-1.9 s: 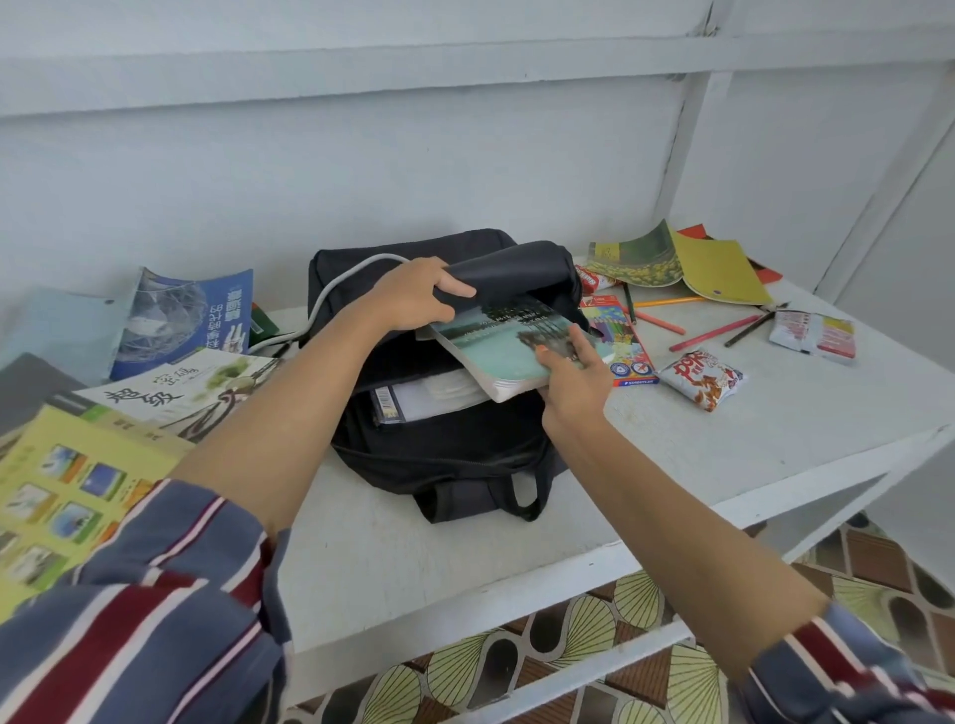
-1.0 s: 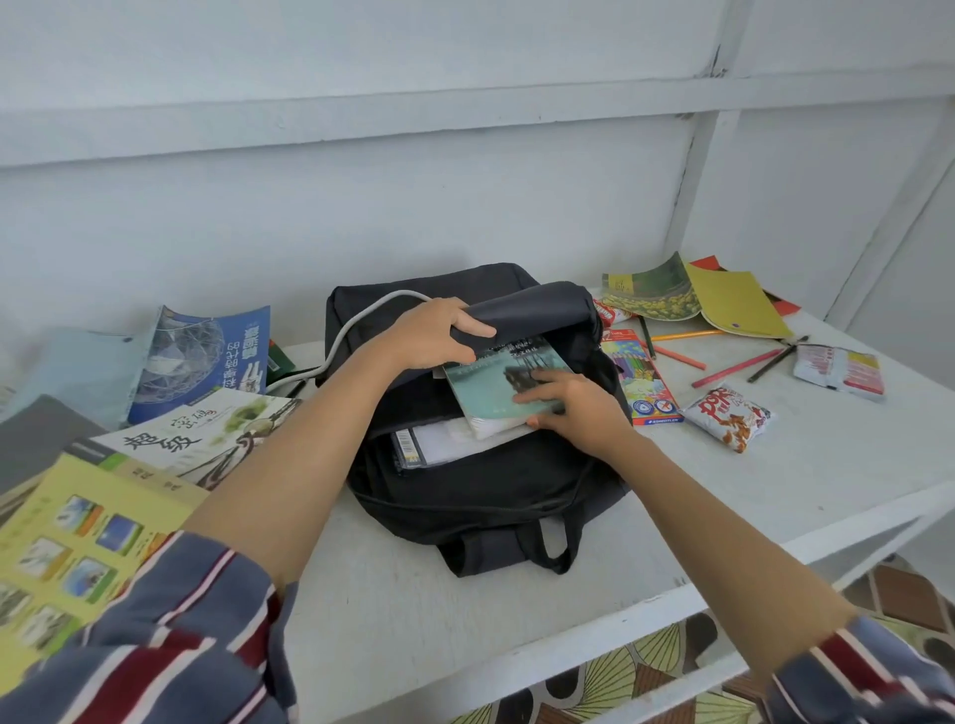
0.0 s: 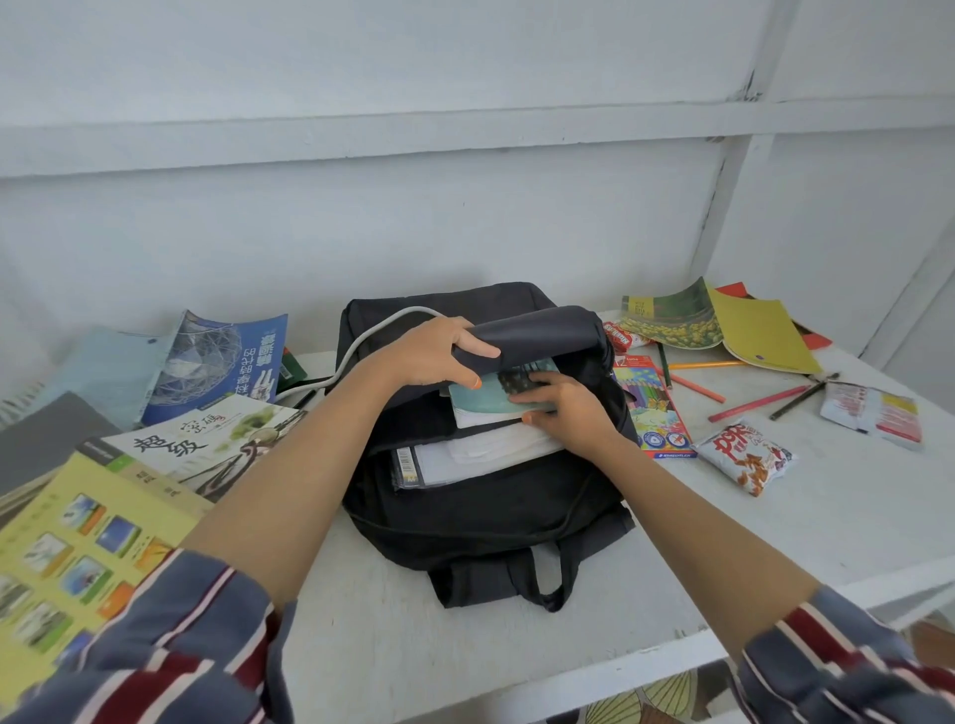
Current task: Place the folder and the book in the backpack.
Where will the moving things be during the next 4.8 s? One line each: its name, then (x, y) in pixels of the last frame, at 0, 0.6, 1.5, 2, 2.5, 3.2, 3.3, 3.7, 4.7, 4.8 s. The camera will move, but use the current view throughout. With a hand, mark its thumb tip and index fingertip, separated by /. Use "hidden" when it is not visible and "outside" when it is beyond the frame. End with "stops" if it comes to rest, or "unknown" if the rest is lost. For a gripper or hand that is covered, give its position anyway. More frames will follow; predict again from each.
teal-covered book: (497, 390) (506, 408) (480, 412) stops
bright yellow book with green floral front: (718, 324) (718, 324) (718, 324) (718, 324) (722, 325) (713, 325) (717, 322) (746, 316) (779, 269) (763, 286)
black backpack: (482, 433) (483, 432) (464, 420) stops
left hand: (479, 382)/(501, 352) (498, 401)/(504, 396) (743, 348)/(739, 328) (735, 342)/(727, 326) (720, 343)/(714, 335) (729, 344)/(721, 329) (731, 344)/(721, 327) (744, 331)/(740, 313) (713, 230)/(720, 217) (685, 238)/(705, 224)
right hand: (526, 414)/(513, 394) (555, 409)/(540, 393) (814, 358)/(800, 337) (776, 313)/(761, 294) (742, 290)/(725, 276) (717, 281)/(698, 268) (723, 277)/(703, 261) (751, 255)/(733, 234) (844, 186)/(868, 172) (834, 209)/(850, 198)

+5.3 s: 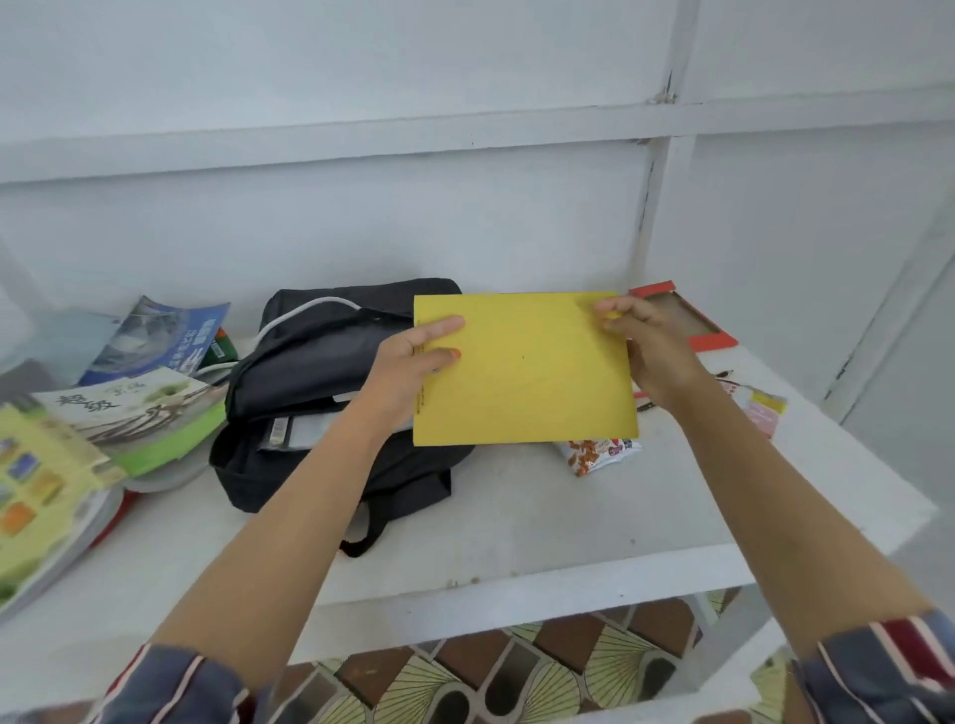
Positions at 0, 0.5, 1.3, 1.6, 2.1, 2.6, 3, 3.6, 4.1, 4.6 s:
bright yellow book with green floral front: (524, 369) (467, 440) (466, 439) (428, 400) (403, 384) (407, 386) (399, 379) (389, 381) (432, 381) (432, 381)
thick pale yellow book with picture grid: (75, 455) (75, 455) (75, 455) (75, 455) (75, 455) (75, 455) (75, 455) (75, 455) (75, 455) (153, 463)
left hand: (458, 354)/(465, 320) (357, 387)/(371, 359) (332, 369)/(364, 336) (330, 367)/(361, 331) (329, 367)/(360, 334) (335, 375)/(360, 336) (334, 373)/(358, 334) (333, 379)/(356, 352) (196, 382)/(212, 357) (10, 420)/(20, 381)
right hand: (600, 324)/(596, 309) (511, 426)/(501, 382) (494, 428)/(495, 390) (452, 401)/(480, 377) (373, 415)/(429, 365) (397, 427)/(390, 392) (385, 404)/(382, 379) (378, 399)/(383, 377) (270, 414)/(267, 387) (118, 476)/(140, 447)

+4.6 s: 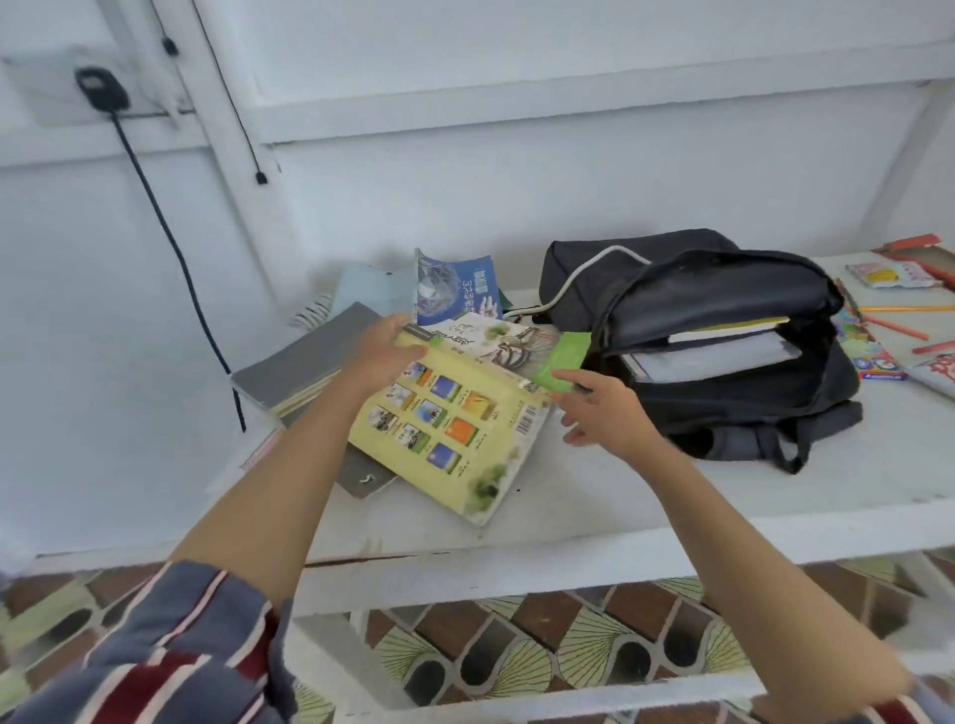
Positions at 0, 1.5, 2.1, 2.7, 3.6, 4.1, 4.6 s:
thick pale yellow book with picture grid: (466, 400) (506, 347) (590, 279) (602, 322) (881, 394) (914, 371) (810, 320)
left hand: (425, 346)/(412, 314) (439, 288)/(419, 246) (487, 255)/(451, 179) (509, 275)/(525, 238) (703, 319)/(727, 299) (700, 333)/(719, 299) (690, 282)/(724, 258)
right hand: (552, 394)/(548, 372) (624, 290)/(619, 270) (752, 169)/(768, 156) (708, 283)/(711, 231) outside outside (869, 345)/(884, 312)

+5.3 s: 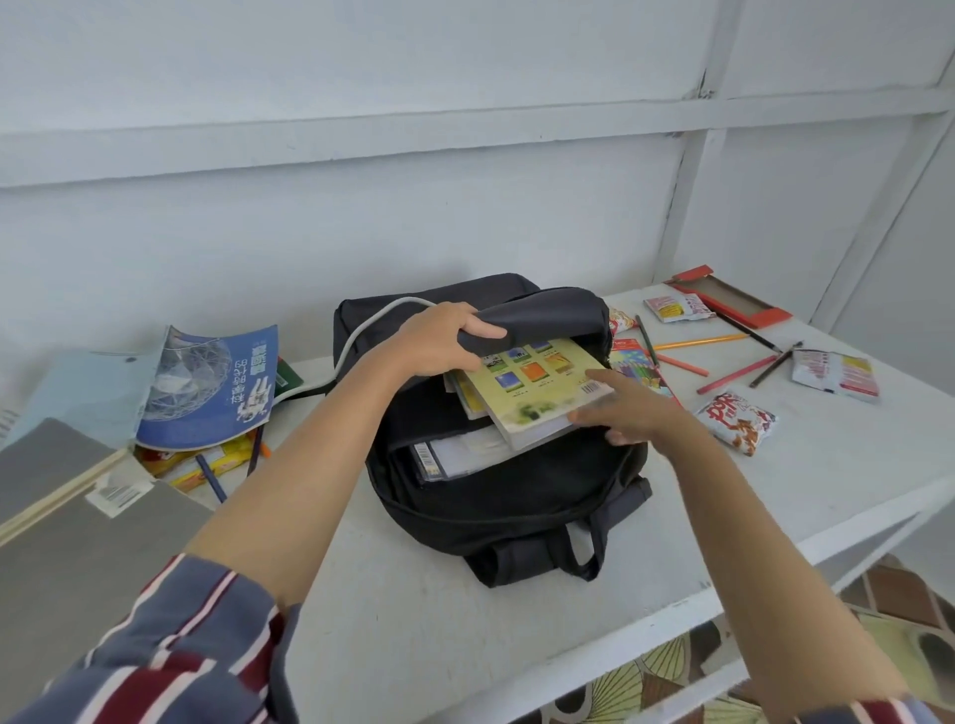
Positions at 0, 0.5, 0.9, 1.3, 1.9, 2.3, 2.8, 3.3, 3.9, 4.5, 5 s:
thick pale yellow book with picture grid: (534, 381) (524, 377) (516, 376) (510, 376) (516, 394) (492, 419) stops
grey notebook: (67, 537) (67, 537) (67, 537) (67, 537) (67, 537) (67, 537) (67, 537) (97, 544) (128, 539) (95, 514) (71, 430)
black backpack: (492, 421) (490, 421) (490, 419) (489, 418) (496, 421) (393, 395) stops
left hand: (478, 361)/(504, 328) (474, 362)/(504, 331) (488, 370)/(505, 332) (493, 372)/(505, 333) (491, 397)/(507, 374) (411, 397)/(419, 361) (96, 535)/(85, 484) outside outside outside outside
right hand: (568, 418)/(577, 373) (529, 415)/(515, 382) (523, 409)/(511, 378) (512, 393)/(501, 365) (532, 394)/(521, 375) (478, 392)/(470, 367) (244, 478)/(227, 440) (88, 498)/(81, 445) (145, 463)/(107, 422) (129, 413)/(103, 366) (162, 342)/(150, 326)

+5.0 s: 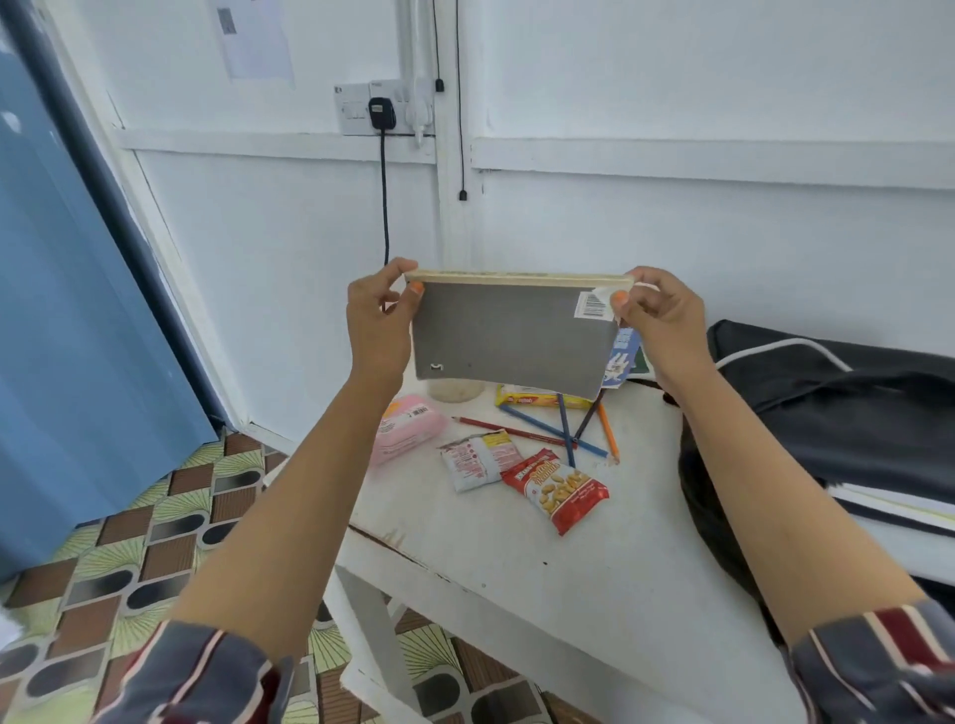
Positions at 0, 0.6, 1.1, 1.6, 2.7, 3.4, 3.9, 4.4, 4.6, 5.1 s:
grey notebook: (515, 331) (778, 396) (938, 550) outside outside outside (939, 488) (913, 478) (906, 491) (940, 504)
black backpack: (836, 455) (836, 455) (836, 455) (839, 481) (828, 503) (840, 516) (836, 517) (834, 520) (836, 523) (847, 505)
left hand: (415, 283)/(422, 267) (686, 373)/(703, 336) (854, 475)/(908, 429) (854, 507)/(910, 493) (880, 448)/(942, 423) (888, 463)/(943, 427) (894, 463)/(945, 427) (885, 466)/(938, 431) (880, 481)/(929, 462) (709, 361)/(717, 349)
right hand: (618, 296)/(624, 282) outside outside outside outside (953, 557)/(947, 514) (945, 515)/(932, 479) (915, 485)/(907, 454) (941, 501)/(928, 477) (798, 383)/(792, 354)

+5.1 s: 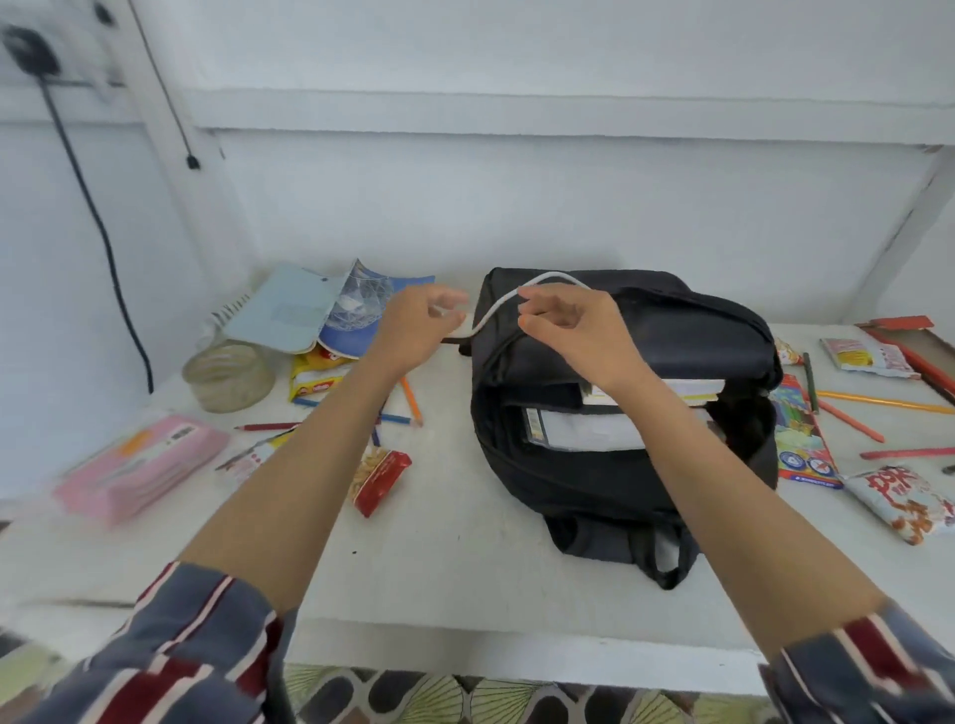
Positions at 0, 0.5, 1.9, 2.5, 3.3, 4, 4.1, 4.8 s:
blue book with astronaut cover: (340, 311) (340, 311) (351, 304) (357, 277) (400, 233) (593, 430) (624, 455) (761, 497)
black backpack: (624, 411) (624, 411) (624, 411) (624, 411) (624, 411) (624, 411) (624, 411) (583, 378)
left hand: (463, 312)/(469, 299) (315, 336)/(315, 316) (333, 339)/(330, 334) (314, 323)/(310, 309) (300, 235)/(299, 202) (508, 389)/(517, 343) (541, 402)/(558, 363) (585, 396)/(621, 375)
right hand: (524, 318)/(517, 293) (371, 303)/(365, 284) (366, 263)/(355, 233) (384, 210)/(375, 191) (467, 138)/(481, 125) (666, 422)/(655, 383) (695, 449)/(686, 412) (841, 502)/(829, 451)

